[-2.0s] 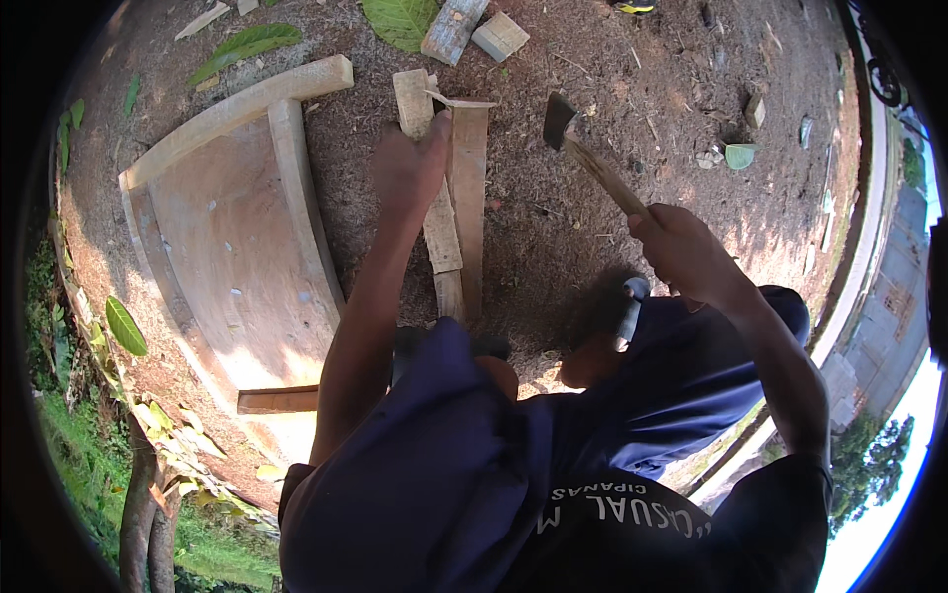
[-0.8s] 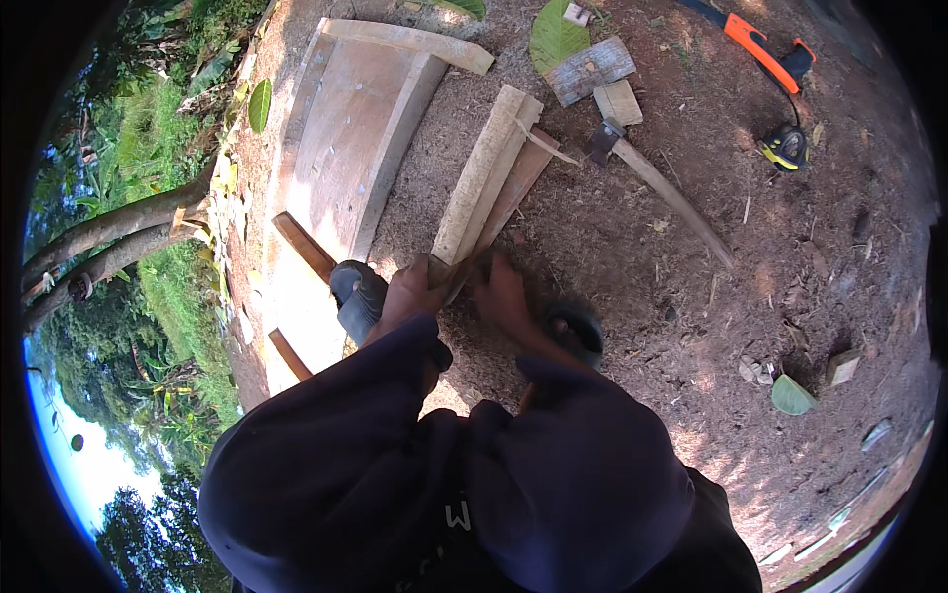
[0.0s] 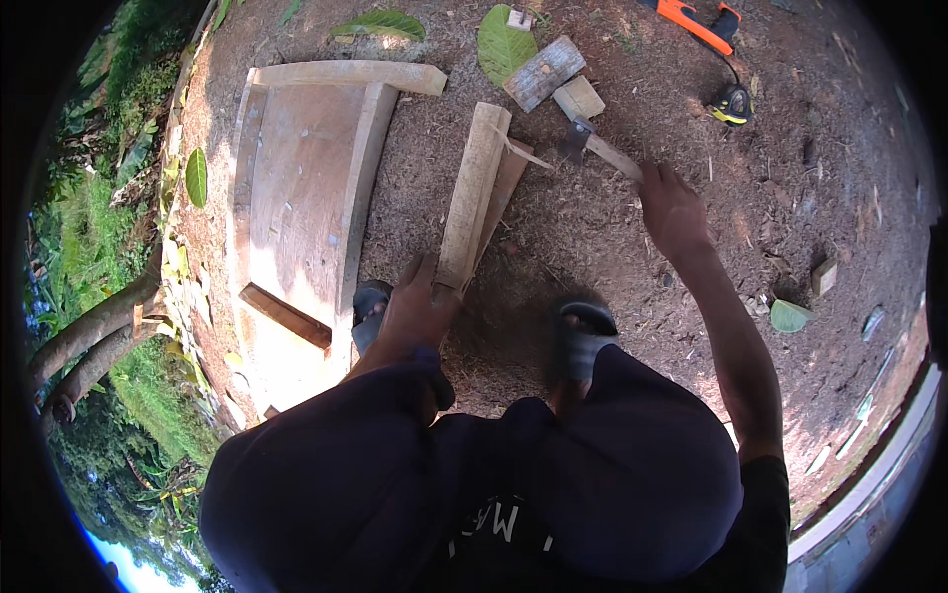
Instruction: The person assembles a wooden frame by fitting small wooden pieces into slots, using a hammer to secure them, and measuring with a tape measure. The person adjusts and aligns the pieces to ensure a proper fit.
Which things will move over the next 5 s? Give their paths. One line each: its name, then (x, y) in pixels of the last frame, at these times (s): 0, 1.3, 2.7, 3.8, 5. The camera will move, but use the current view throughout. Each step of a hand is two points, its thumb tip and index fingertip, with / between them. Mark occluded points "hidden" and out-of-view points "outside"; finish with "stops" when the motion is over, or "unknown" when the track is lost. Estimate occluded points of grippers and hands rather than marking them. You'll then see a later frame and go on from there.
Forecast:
hatchet-style hammer with wooden handle: (619, 160) (566, 382) (479, 348) (500, 321) (635, 171)
long pale notched wooden beam: (468, 208) (480, 218) (475, 232) (461, 216) (470, 223)
left hand: (459, 287)/(423, 248) (535, 74)/(519, 111) (531, 69)/(519, 101) (548, 84)/(533, 115) (465, 192)/(477, 187)
right hand: (645, 185)/(651, 176) (555, 369)/(525, 377) (487, 368)/(460, 400) (453, 367)/(473, 378) (694, 245)/(719, 223)

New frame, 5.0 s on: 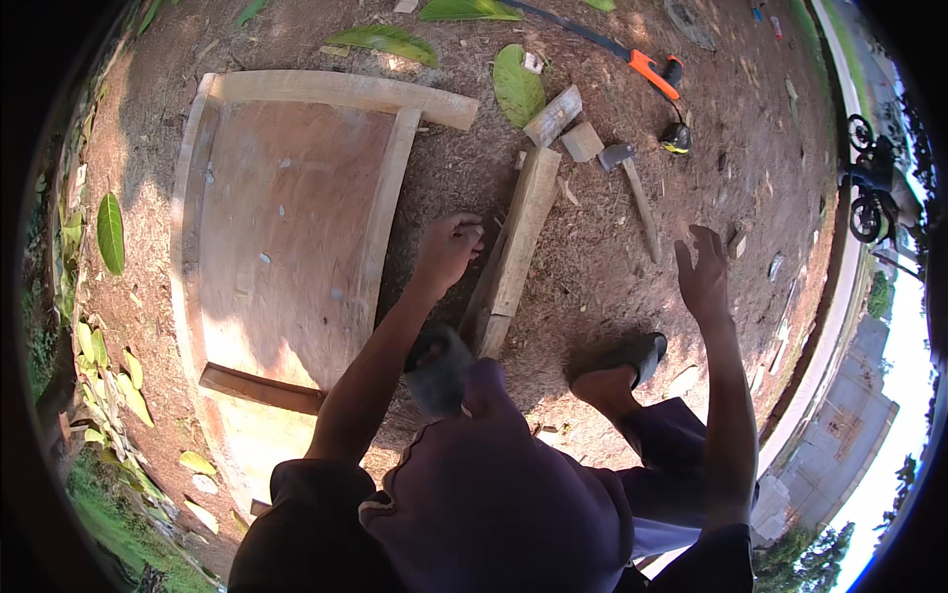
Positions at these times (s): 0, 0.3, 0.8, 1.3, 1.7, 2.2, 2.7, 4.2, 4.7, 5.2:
long pale notched wooden beam: (515, 252) (515, 252) (515, 252) (515, 252) (516, 234) (494, 245) (451, 243) (443, 180) stops
small wooden spacer block: (532, 62) (532, 62) (532, 62) (532, 62) (532, 62) (532, 62) (532, 62) (474, 137) (450, 123) (446, 122)
left hand: (477, 220)/(479, 213) (484, 240)/(479, 224) (425, 261)/(414, 242) (465, 283)/(455, 261) (486, 294)/(464, 265) (493, 335)/(447, 316) (440, 336)/(422, 340) (436, 213)/(389, 186) (433, 212)/(402, 187) (436, 214)/(408, 192)
right hand: (683, 243)/(695, 227) (722, 224)/(731, 205) (682, 209)/(678, 190) (639, 235)/(637, 218) (607, 194)/(599, 178) (564, 194)/(562, 177) (548, 127)/(547, 107) (485, 138)/(473, 125) (462, 130)/(463, 117) (458, 133)/(461, 126)

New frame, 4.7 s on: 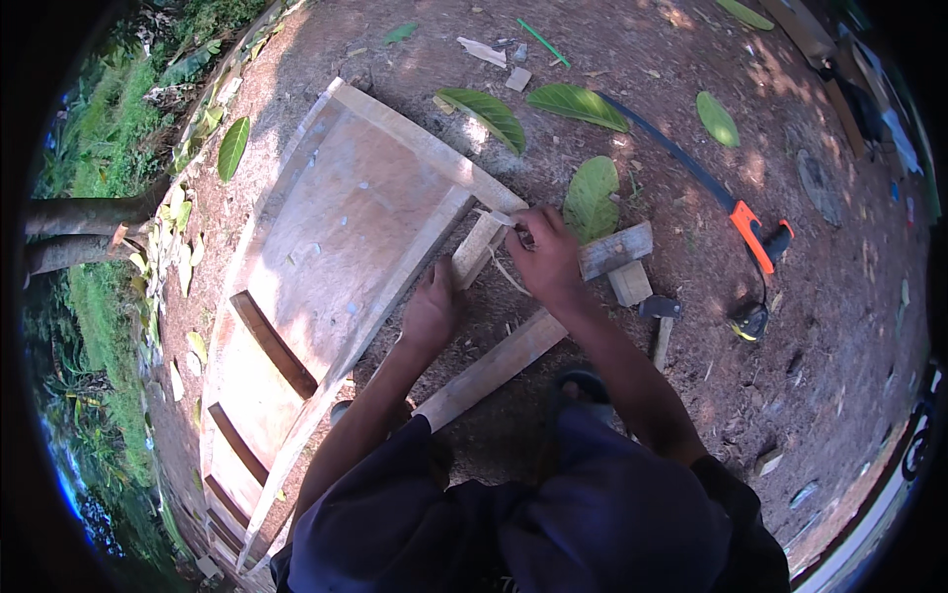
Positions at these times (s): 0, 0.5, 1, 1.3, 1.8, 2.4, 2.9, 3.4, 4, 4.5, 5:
long pale notched wooden beam: (465, 264) (465, 265) (466, 267) (469, 261) (468, 266) (465, 265) (464, 264) (467, 264) (460, 313) (449, 316) (454, 306)
flat reddish wooden plank: (496, 366) (496, 366) (496, 366) (496, 366) (496, 366) (496, 366) (496, 366) (496, 366) (496, 366) (503, 367) (496, 331)
small wooden spacer block: (504, 219) (501, 217) (499, 210) (499, 206) (494, 210) (493, 214) (488, 212) (502, 157) (716, 126) stops
left hand: (462, 294)/(446, 258) (461, 296)/(447, 265) (466, 294)/(446, 261) (463, 293)/(445, 261) (462, 293)/(444, 259) (461, 294)/(442, 259) (462, 298)/(440, 263) (456, 300)/(435, 261) (426, 374)/(412, 354) (431, 366)/(399, 336) (440, 348)/(405, 318)
right hand: (510, 231)/(515, 220) (505, 233)/(511, 227) (500, 207)/(521, 195) (490, 205)/(512, 206) (488, 208)/(518, 216) (494, 228)/(510, 207) (499, 230)/(503, 218) (521, 179)/(532, 166) (566, 356)/(562, 320) (544, 339)/(520, 314) (558, 266)/(541, 242)

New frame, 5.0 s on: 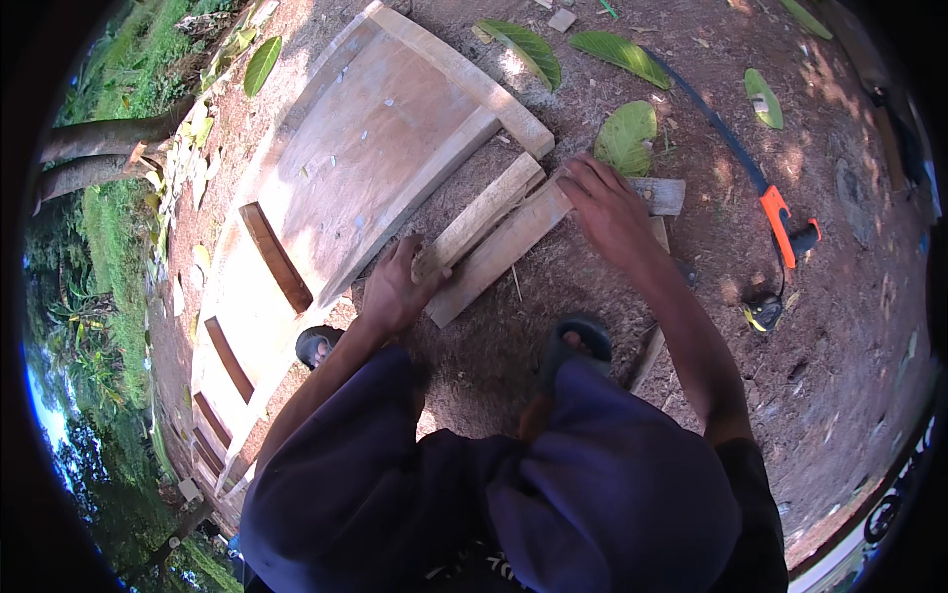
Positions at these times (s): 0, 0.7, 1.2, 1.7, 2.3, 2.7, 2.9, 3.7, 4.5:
long pale notched wooden beam: (467, 230) (454, 238) (448, 230) (443, 235) (439, 237) (435, 238) (437, 239) (442, 230) (438, 247)
flat reddish wooden plank: (504, 248) (514, 240) (514, 235) (498, 224) (478, 234) (482, 224) (468, 229) (462, 249) (462, 249)
left hand: (446, 272)/(416, 237) (522, 202)/(523, 112) (505, 181)/(529, 121) (509, 178)/(530, 116) (510, 177)/(535, 119) (509, 175)/(537, 118) (508, 176)/(535, 117) (505, 175)/(537, 120) (534, 179)/(498, 111)
right hand: (581, 207)/(567, 179) (507, 249)/(566, 212) (501, 241)/(556, 201) (499, 213)/(539, 180) (455, 271)/(478, 264) (442, 274)/(456, 261) (438, 270)/(453, 263) (560, 161)/(572, 144) (519, 133)/(493, 94)

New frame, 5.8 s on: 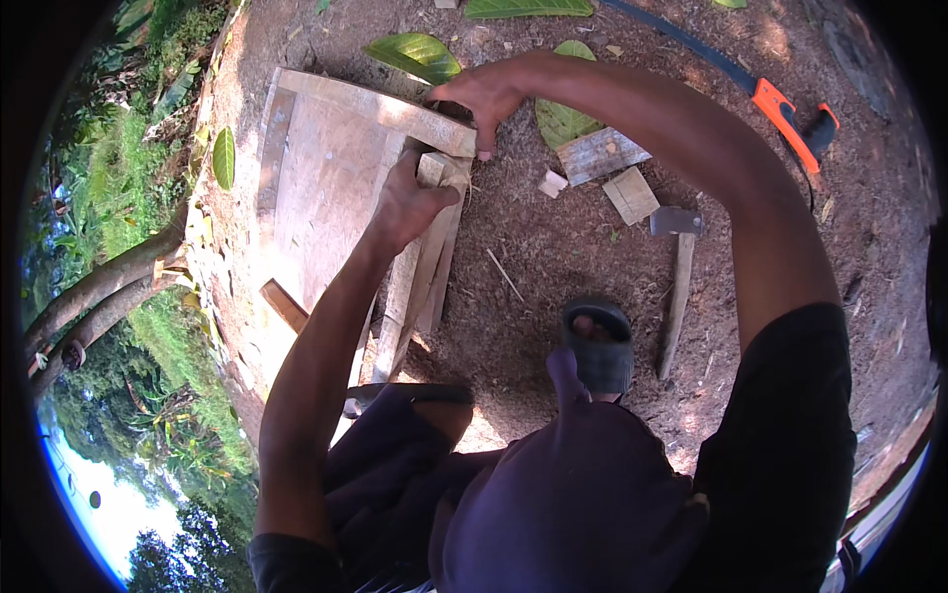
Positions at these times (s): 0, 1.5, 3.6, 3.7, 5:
long pale notched wooden beam: (412, 274) (414, 285) (465, 249) (463, 246) (474, 217)
left hand: (456, 190)/(439, 146) (473, 176)/(436, 156) (471, 217)/(447, 193) (472, 218)/(448, 195) (469, 231)/(463, 195)
right hand: (487, 159)/(432, 111) (481, 158)/(466, 115) (471, 187)/(498, 163) (471, 189)/(496, 165) (753, 207)/(766, 184)

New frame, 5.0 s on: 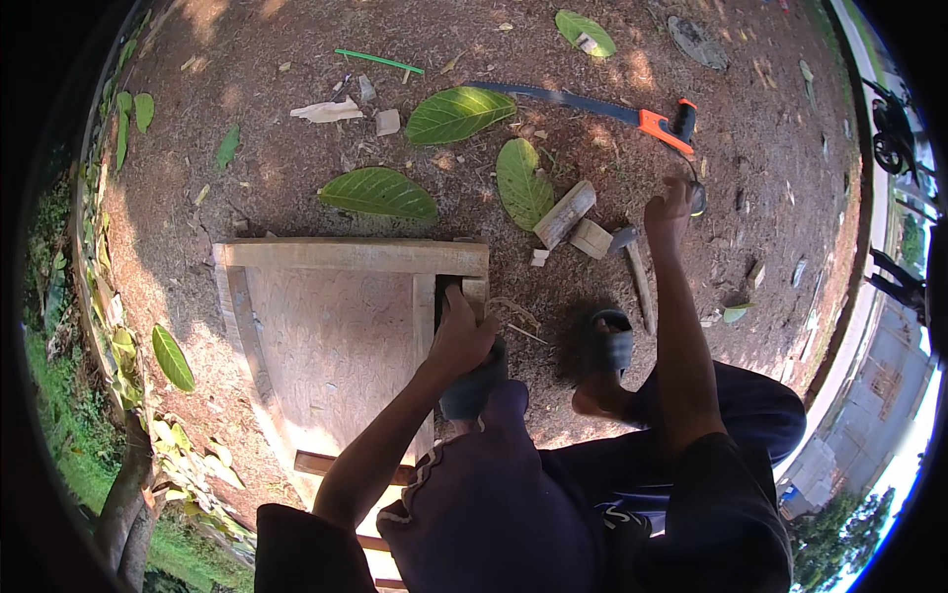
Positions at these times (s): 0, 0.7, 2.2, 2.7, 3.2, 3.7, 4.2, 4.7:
black and yellow tape measure: (693, 199) (596, 223) (581, 259) (581, 269) (579, 269) (578, 272) (563, 273) (513, 271)
left hand: (490, 317)/(461, 293) (481, 298)/(474, 276) (215, 263)/(219, 262) (208, 262)/(215, 264) (208, 261)/(214, 260) stops
right hand: (657, 195)/(661, 176) (615, 235)/(622, 212) (586, 263)/(585, 256) (578, 269)/(581, 267) (576, 269)/(577, 262) (571, 272)/(569, 259) (556, 276)/(552, 261) (506, 279)/(504, 255)

